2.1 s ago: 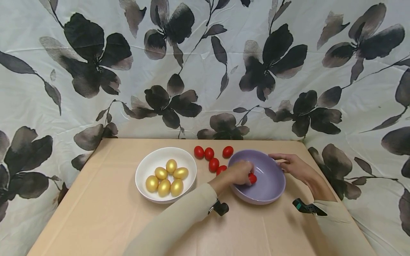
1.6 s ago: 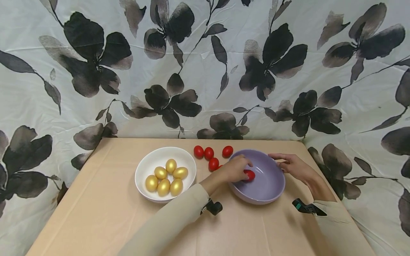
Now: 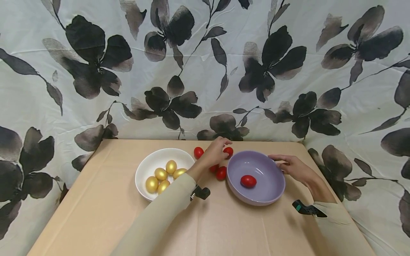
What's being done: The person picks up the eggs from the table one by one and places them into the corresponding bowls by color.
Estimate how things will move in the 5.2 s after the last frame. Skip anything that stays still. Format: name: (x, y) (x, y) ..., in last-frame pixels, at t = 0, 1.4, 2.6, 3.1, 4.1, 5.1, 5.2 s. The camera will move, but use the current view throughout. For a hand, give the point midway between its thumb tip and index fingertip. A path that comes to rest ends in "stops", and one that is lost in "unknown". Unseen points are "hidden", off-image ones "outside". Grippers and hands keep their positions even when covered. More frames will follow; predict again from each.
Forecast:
red egg: (228, 152) (230, 154) (227, 154) (222, 150) (224, 156) (233, 169) (234, 170)
left hand: (229, 149) (229, 154) (227, 154) (223, 151) (226, 156) (235, 169) (236, 170)

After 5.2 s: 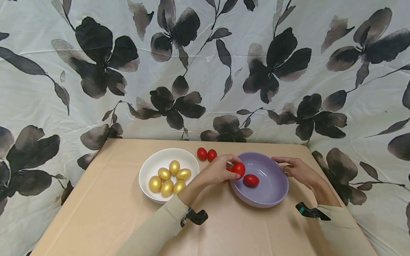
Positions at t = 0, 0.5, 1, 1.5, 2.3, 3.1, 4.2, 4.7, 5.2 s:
red egg: (238, 170) (243, 173) (247, 176) (252, 181) (252, 184) (252, 189) (254, 179) stops
left hand: (240, 170) (245, 173) (249, 176) (254, 183) (253, 187) (252, 185) (229, 152) (219, 148) (212, 146)

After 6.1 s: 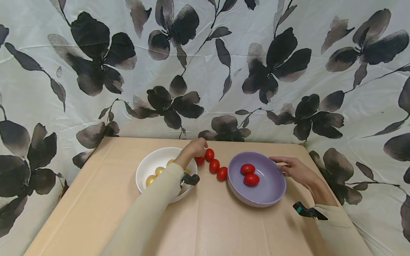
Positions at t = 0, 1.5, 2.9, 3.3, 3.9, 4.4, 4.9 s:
red egg: (199, 159) (206, 149) (220, 157) (225, 162) (232, 169) (238, 172) (242, 174)
left hand: (203, 151) (206, 149) (222, 157) (228, 162) (235, 168) (241, 172) (245, 174)

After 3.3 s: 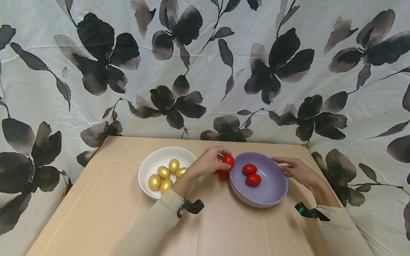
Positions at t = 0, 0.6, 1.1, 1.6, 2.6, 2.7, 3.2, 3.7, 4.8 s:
red egg: (227, 161) (234, 168) (240, 172) (244, 174) (248, 179) (248, 179) (251, 182) (252, 185) (247, 188)
left hand: (230, 162) (237, 168) (243, 172) (247, 174) (253, 178) (253, 179) (254, 182) (253, 185) (236, 157)

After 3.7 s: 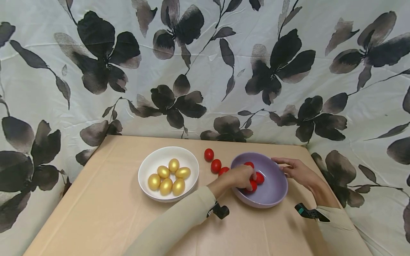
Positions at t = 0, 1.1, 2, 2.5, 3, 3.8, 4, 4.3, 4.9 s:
red egg: (209, 155) (209, 155) (209, 155) (209, 155) (209, 157) (212, 151) (212, 151) (213, 150) (216, 152)
left hand: (253, 187) (236, 158) (222, 149) (219, 148) (213, 150) (212, 155) (214, 151) (215, 149) (219, 151)

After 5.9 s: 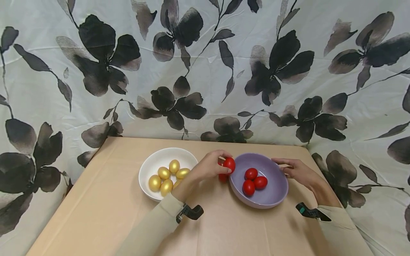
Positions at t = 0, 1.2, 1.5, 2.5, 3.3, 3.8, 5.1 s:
red egg: (229, 165) (240, 173) (242, 172) (247, 178) (248, 183) stops
left hand: (231, 165) (243, 173) (245, 172) (250, 179) (248, 181) (241, 168) (223, 160)

